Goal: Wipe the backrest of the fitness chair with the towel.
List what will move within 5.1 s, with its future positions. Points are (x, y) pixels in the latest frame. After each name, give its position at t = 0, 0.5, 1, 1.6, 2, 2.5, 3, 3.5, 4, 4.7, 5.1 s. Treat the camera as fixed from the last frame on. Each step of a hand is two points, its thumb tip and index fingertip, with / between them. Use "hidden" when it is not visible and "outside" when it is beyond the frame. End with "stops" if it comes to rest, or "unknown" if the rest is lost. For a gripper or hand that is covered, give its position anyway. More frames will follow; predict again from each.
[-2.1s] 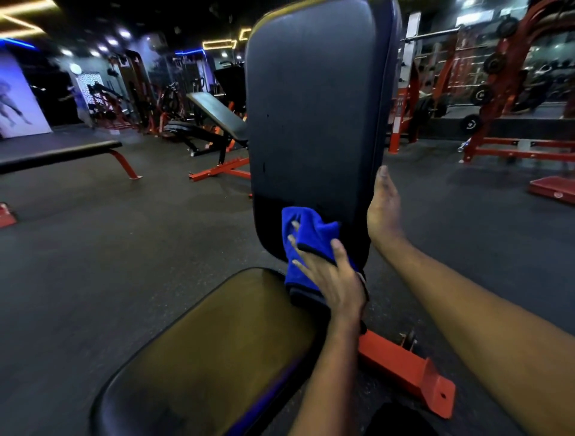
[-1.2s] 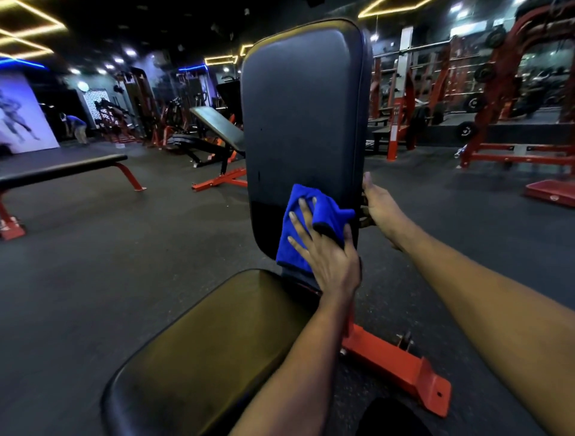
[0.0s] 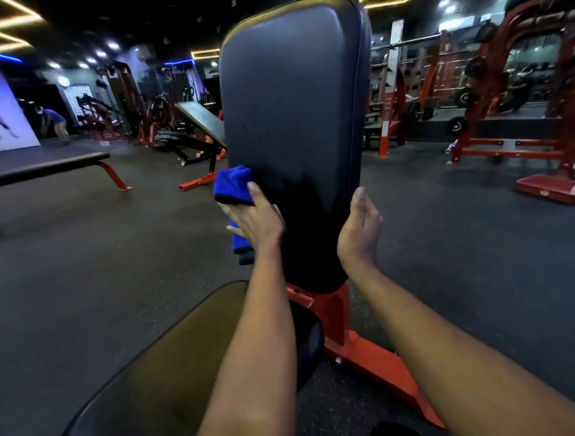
blue and dark gray towel: (235, 202) (223, 199) (256, 213) (307, 219) (307, 182) (308, 157) (258, 161) (232, 170) (211, 148) (241, 179) (254, 174)
left hand: (251, 184)/(222, 197) (231, 182)/(226, 196) (279, 199)/(242, 204) (350, 231)/(319, 195) (348, 191)/(324, 147) (347, 170)/(329, 127) (278, 155)/(236, 145) (249, 163)/(215, 168) (226, 144)/(220, 151) (260, 177)/(229, 165) (282, 169)/(234, 152)
right hand: (363, 190)/(339, 203) (363, 193)/(345, 214) (360, 192)/(353, 192) (353, 199)/(335, 206) (351, 199)/(339, 208) (353, 197)/(343, 208) (367, 180)/(342, 199) (367, 181)/(343, 204) (366, 183)/(350, 212) (369, 184)/(342, 203) (369, 179)/(341, 192)

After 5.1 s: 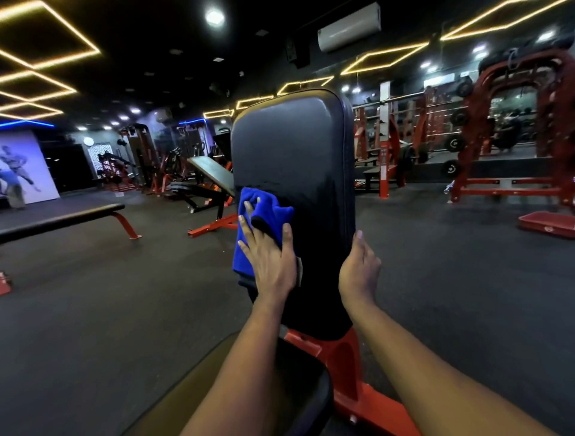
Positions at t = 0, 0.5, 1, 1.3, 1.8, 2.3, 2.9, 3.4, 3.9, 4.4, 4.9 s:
blue and dark gray towel: (261, 229) (256, 224) (240, 186) (242, 207) (240, 196) (240, 183) (237, 154) (261, 191) (281, 195) (303, 174) (302, 182)
left hand: (286, 224)/(243, 211) (283, 213)/(245, 199) (262, 164)/(225, 157) (257, 186)/(225, 184) (258, 176)/(224, 172) (260, 164)/(227, 157) (256, 135)/(225, 130) (288, 175)/(249, 156) (315, 179)/(272, 151) (345, 164)/(324, 127) (344, 186)/(339, 145)
right hand: (363, 230)/(339, 242) (360, 180)/(340, 197) (361, 179)/(356, 188) (360, 181)/(340, 201) (359, 181)/(340, 206) (358, 181)/(336, 204) (359, 182)/(340, 209) (361, 182)/(341, 205) (354, 171)/(339, 192) (358, 199)/(338, 202) (352, 196)/(334, 199)

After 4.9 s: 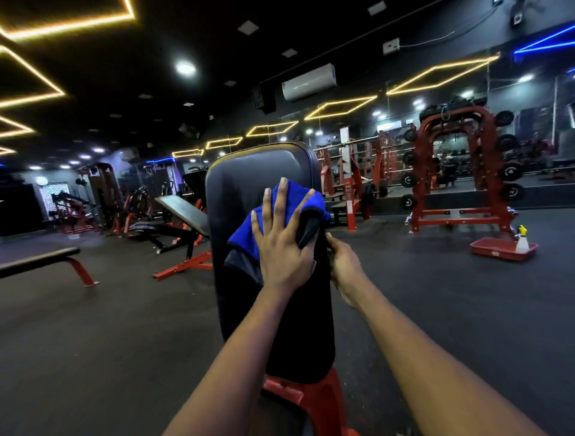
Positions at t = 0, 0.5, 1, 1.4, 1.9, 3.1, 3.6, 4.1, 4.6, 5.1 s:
blue and dark gray towel: (277, 225) (266, 163) (235, 164) (246, 177) (228, 174) (211, 228) (241, 236) (246, 218) (245, 168) (208, 206)
left hand: (315, 228)/(308, 191) (302, 162)/(288, 129) (265, 142)/(245, 132) (280, 170)/(261, 137) (250, 160)/(233, 141) (230, 211)/(202, 214) (285, 236)/(254, 204) (280, 216)/(254, 183) (279, 162)/(266, 130) (230, 191)/(210, 183)
right hand: (323, 235)/(307, 238) (324, 220)/(306, 236) (330, 200)/(319, 212) (321, 162)/(302, 173) (322, 161)/(306, 169) (321, 159)/(306, 170) (322, 159)/(309, 168) (324, 159)/(316, 168) (322, 161)/(305, 172) (323, 160)/(307, 172)

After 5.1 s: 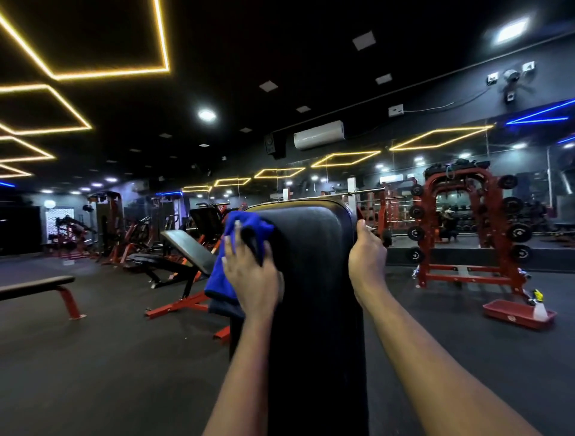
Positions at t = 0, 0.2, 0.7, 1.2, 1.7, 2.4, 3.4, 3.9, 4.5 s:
blue and dark gray towel: (237, 257) (254, 241) (279, 233) (318, 224) (298, 190) (291, 200) (264, 208) (227, 258) (223, 279)
left hand: (263, 243)/(241, 232) (282, 234)/(260, 206) (317, 237)/(306, 199) (349, 245)/(352, 213) (334, 181)/(319, 187) (324, 196)/(313, 202) (293, 204)/(288, 204) (231, 239)/(227, 248) (231, 263)/(230, 269)
right hand: (364, 220)/(343, 230) (365, 220)/(347, 225) (362, 226)/(339, 230) (360, 246)/(341, 259) (368, 236)/(349, 247) (368, 200)/(349, 215) (365, 201)/(342, 221) stops

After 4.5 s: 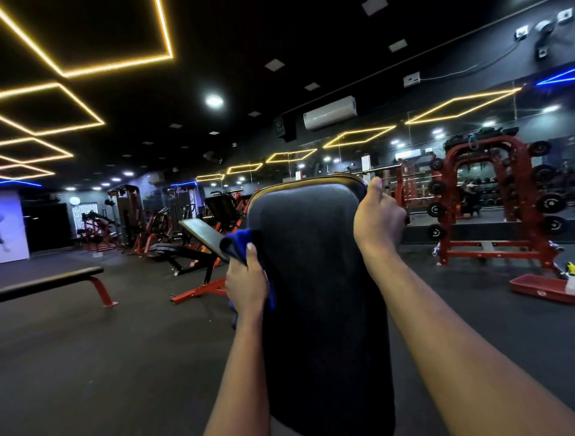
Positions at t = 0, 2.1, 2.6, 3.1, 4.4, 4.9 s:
blue and dark gray towel: (241, 263) hidden hidden (342, 419) (331, 362) (388, 384)
right hand: (383, 178)/(361, 198) (380, 242)/(365, 260) (381, 245)/(367, 251) (379, 239)/(364, 244) (401, 300)/(397, 303) (411, 335)/(414, 324)

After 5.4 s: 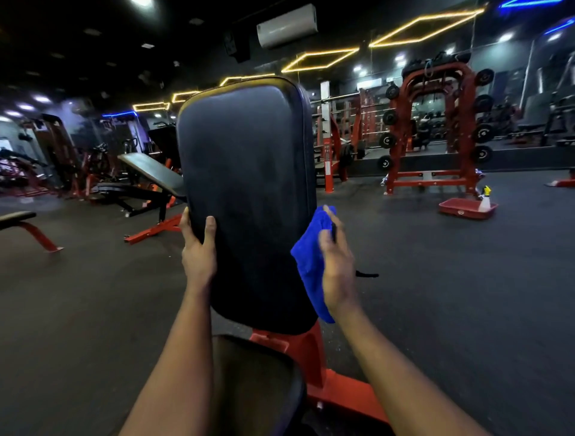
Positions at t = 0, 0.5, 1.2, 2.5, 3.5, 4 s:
blue and dark gray towel: (316, 261) (319, 279) (304, 122) (258, 73) (301, 183) (183, 219)
left hand: (209, 219)/(191, 210) (207, 217)/(197, 216) (184, 184)/(190, 185) (178, 172)/(192, 173) (174, 171)/(201, 176) (135, 172)/(168, 197)
right hand: (322, 228)/(323, 209) (330, 247)/(325, 249) (305, 74)/(316, 88) (190, 79)/(215, 66) (259, 219)/(249, 204) (162, 203)/(176, 201)

